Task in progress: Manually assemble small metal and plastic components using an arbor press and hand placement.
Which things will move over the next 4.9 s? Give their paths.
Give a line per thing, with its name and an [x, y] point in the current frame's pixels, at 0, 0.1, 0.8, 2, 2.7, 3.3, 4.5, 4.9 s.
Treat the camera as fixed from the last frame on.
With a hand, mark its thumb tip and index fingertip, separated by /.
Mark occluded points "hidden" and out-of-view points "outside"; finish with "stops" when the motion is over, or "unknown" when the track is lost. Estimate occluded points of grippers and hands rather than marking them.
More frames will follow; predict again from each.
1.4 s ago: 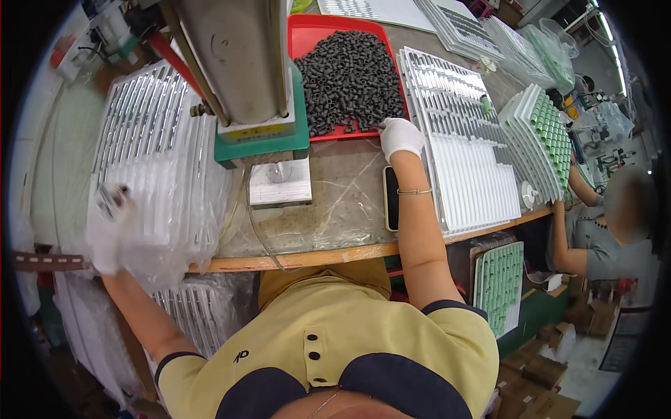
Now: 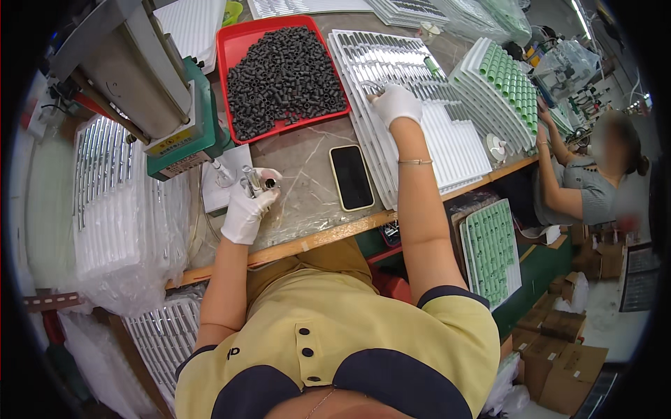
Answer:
bunch of shiny silver tubes: [255, 182] [254, 178] [249, 192] [213, 213] [210, 238] [72, 221] [260, 191] [250, 185]
slim silver metal tube: [372, 90] [369, 92] [269, 177] [234, 198] [222, 226] hidden hidden hidden
left hand: [275, 192]/[274, 180] [277, 189]/[273, 175] [272, 200]/[262, 189] [233, 219]/[221, 212] [206, 233]/[195, 230] [81, 228]/[79, 230] [271, 192]/[264, 185] [272, 191]/[264, 180]
right hand: [370, 101]/[381, 101] [367, 97]/[383, 97] [269, 188]/[271, 171] [241, 199]/[238, 177] [231, 224]/[242, 214] [324, 115]/[324, 113] [324, 163]/[322, 157] [376, 98]/[393, 98]

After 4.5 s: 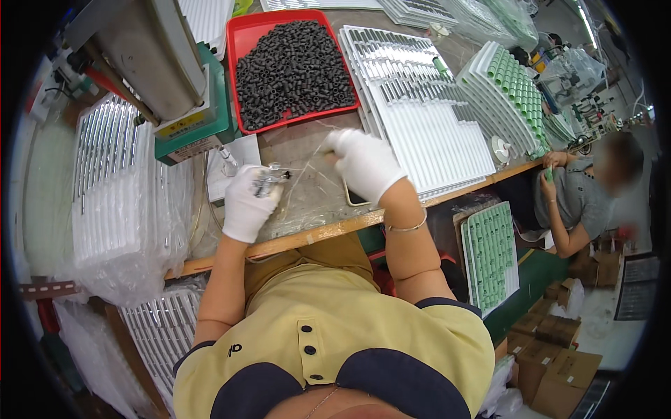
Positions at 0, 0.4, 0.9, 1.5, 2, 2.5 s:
bunch of shiny silver tubes: [267, 181] [257, 175] [253, 185] [214, 181] [206, 166] [241, 208]
slim silver metal tube: hidden [391, 89] [296, 154] [263, 165] [238, 155] [258, 193]
left hand: [279, 183]/[272, 175] [280, 182]/[272, 170] [271, 192]/[264, 181] [234, 181]/[225, 173] [222, 167]/[216, 160] [260, 215]/[249, 206]
right hand: [334, 156]/[332, 150] [386, 95]/[402, 96] [299, 161]/[305, 155] [259, 176]/[262, 163] [238, 165]/[245, 152] [257, 200]/[257, 193]

